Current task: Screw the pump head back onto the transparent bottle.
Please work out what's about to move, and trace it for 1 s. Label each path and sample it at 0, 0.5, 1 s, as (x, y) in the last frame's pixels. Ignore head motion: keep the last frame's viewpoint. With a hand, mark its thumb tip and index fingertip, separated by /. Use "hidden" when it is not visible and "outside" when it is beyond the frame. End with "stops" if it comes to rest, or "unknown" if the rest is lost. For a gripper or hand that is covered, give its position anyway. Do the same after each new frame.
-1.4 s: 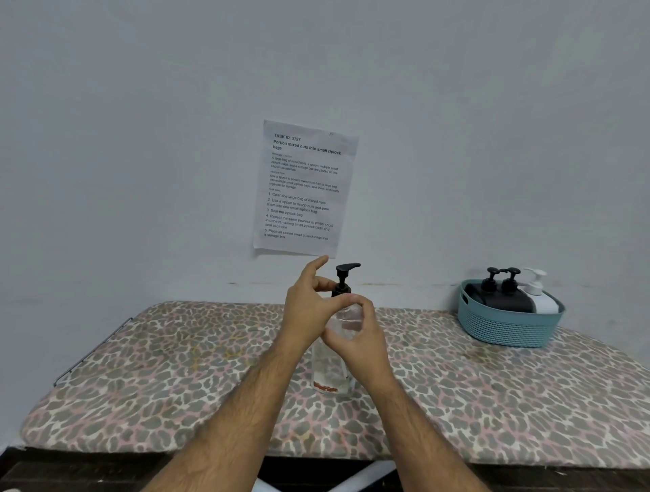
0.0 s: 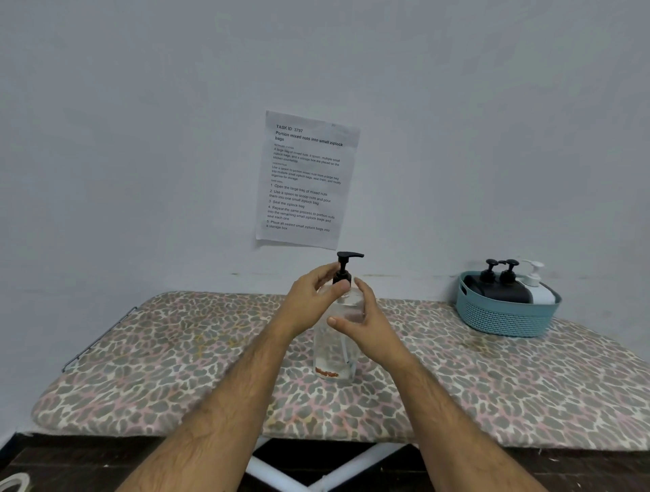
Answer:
transparent bottle: (337, 331) (340, 330) (399, 283)
black pump head: (344, 266) (347, 267) (407, 228)
left hand: (349, 281)/(342, 266) (325, 326)/(325, 308) (386, 284)/(384, 266)
right hand: (326, 317)/(353, 275) (351, 342)/(361, 320) (411, 291)/(413, 272)

